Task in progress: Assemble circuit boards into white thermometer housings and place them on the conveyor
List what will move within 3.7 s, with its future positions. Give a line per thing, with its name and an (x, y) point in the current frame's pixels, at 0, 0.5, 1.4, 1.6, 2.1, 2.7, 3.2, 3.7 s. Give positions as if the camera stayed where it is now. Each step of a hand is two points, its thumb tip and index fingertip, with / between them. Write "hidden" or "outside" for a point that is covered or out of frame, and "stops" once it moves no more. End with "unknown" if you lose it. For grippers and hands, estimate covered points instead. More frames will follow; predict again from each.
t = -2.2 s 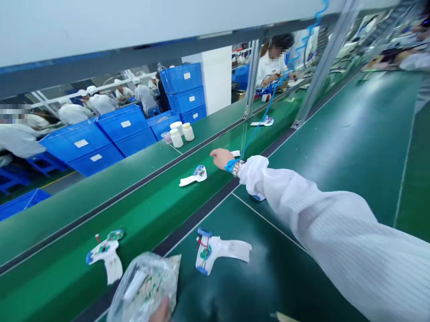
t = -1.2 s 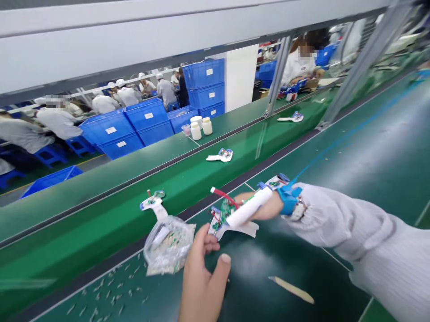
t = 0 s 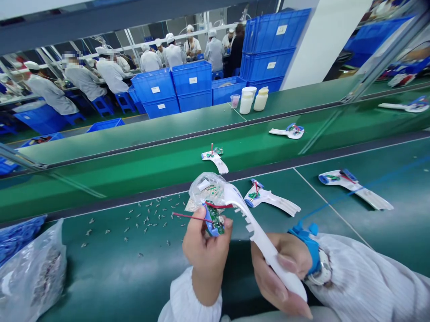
white thermometer housing with circuit board: (249, 224) (234, 246) (236, 248) (236, 246) (239, 256) (257, 242) (261, 252) (258, 255)
left hand: (225, 217)/(203, 207) (226, 239)/(221, 228) (223, 216)/(221, 222) (212, 211)/(219, 212) (218, 208)/(226, 217) (225, 221)/(218, 208) (229, 233)/(238, 209) (230, 233)/(235, 208)
right hand: (281, 251)/(281, 295) (240, 219)/(236, 214) (225, 228)/(208, 210) (229, 232)/(218, 221) (244, 254)/(234, 267) (245, 215)/(254, 236) (246, 225)/(256, 245) (248, 225)/(264, 246)

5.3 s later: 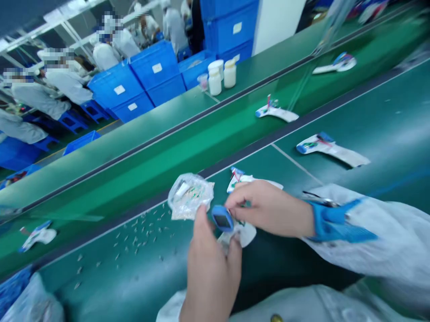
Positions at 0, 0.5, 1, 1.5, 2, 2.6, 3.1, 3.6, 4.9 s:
white thermometer housing with circuit board: (234, 227) (262, 101) stops
white thermometer housing with circuit board: (276, 112) (268, 123) (262, 133) (216, 255) (196, 261) (202, 272) (167, 308) (172, 256) (175, 252)

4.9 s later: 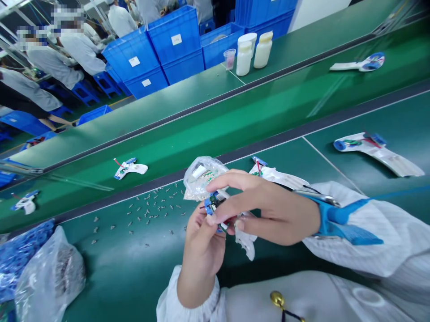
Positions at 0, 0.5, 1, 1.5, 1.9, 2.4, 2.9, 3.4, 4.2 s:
white thermometer housing with circuit board: hidden hidden hidden hidden hidden hidden hidden (277, 210) (310, 73)
white thermometer housing with circuit board: (130, 168) (130, 168) (130, 168) (130, 168) (130, 168) (130, 168) (130, 168) (130, 168) (195, 140)
left hand: (219, 213)/(222, 211) (220, 211)/(227, 212) (220, 209)/(227, 209) (228, 212)/(230, 207) (229, 227)/(219, 196) (235, 237)/(225, 201) (247, 245)/(232, 204) (256, 235)/(225, 195) (221, 222)/(222, 209)
right hand: (236, 218)/(215, 223) (239, 221)/(243, 232) (241, 233)/(224, 249) (239, 201)/(243, 215) (235, 210)/(246, 227) (250, 216)/(264, 241) (254, 220)/(280, 246) (254, 180)/(263, 192) (199, 145)/(201, 143)

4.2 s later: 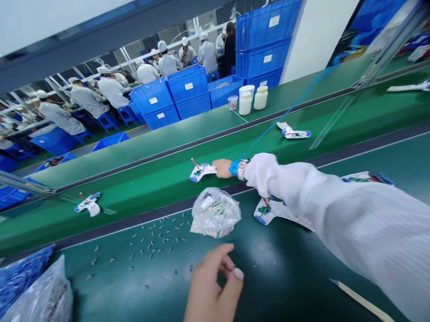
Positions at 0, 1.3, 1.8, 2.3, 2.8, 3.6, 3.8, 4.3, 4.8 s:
white thermometer housing with circuit board: (204, 171) (253, 276) outside outside (268, 291) (271, 317) (277, 321) (280, 320) (266, 291)
left hand: (233, 264)/(232, 247) (223, 285)/(219, 243) outside/(242, 282) outside/(263, 286) (230, 266)/(227, 246) (244, 288)/(234, 248) (252, 290)/(245, 250) (261, 298)/(249, 246) (271, 294)/(240, 243)

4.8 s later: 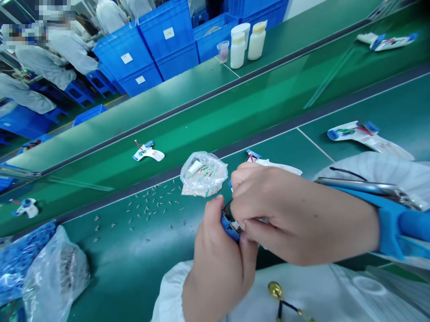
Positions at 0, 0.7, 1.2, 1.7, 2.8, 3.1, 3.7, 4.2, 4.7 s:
white thermometer housing with circuit board: hidden (252, 218) (346, 52) stops
white thermometer housing with circuit board: (148, 152) (148, 152) (148, 152) (136, 144) hidden (159, 241) (209, 249) (203, 223) (208, 226)
left hand: (246, 231)/(220, 195) (255, 228)/(229, 189) (245, 229)/(235, 197) (207, 217)/(207, 203) (201, 219)/(197, 205) (206, 217)/(200, 207) (221, 239)/(212, 216) (206, 216)/(203, 205) (204, 218)/(199, 198)
right hand: (243, 213)/(271, 228) (248, 199)/(265, 214) (212, 112)/(214, 121) (166, 153)/(170, 155) (203, 209)/(199, 207) (200, 214)/(207, 224) (204, 206)/(208, 220) (214, 187)/(215, 201) (214, 200)/(233, 218)

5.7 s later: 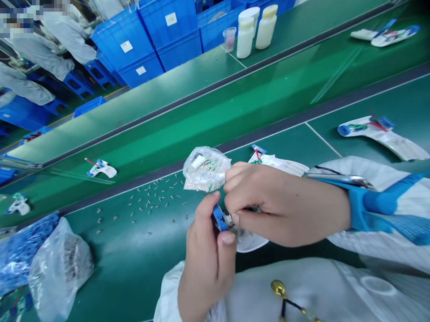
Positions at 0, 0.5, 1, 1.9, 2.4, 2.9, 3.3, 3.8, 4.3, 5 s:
white thermometer housing with circuit board: (241, 231) (244, 227) (297, 63) (319, 56) stops
white thermometer housing with circuit board: (277, 164) (277, 164) (277, 164) (276, 202) (234, 197) (233, 206) (237, 223) (224, 207) (225, 205) (248, 236)
left hand: (229, 227)/(219, 193) (239, 226)/(228, 194) (237, 214)/(223, 186) (246, 210)/(235, 179) (246, 213)/(227, 196) (244, 219)/(230, 208) (248, 227)/(240, 214) (227, 205)/(206, 199) (227, 207)/(210, 186) (242, 238)/(226, 196)
right hand: (234, 209)/(261, 225) (240, 213)/(266, 229) (293, 100)/(293, 93) (290, 232)/(257, 223) (250, 174)/(246, 174) (232, 193)/(231, 199) (230, 202)/(226, 209) (228, 183)/(225, 200) (232, 183)/(232, 201) (250, 214)/(272, 239)

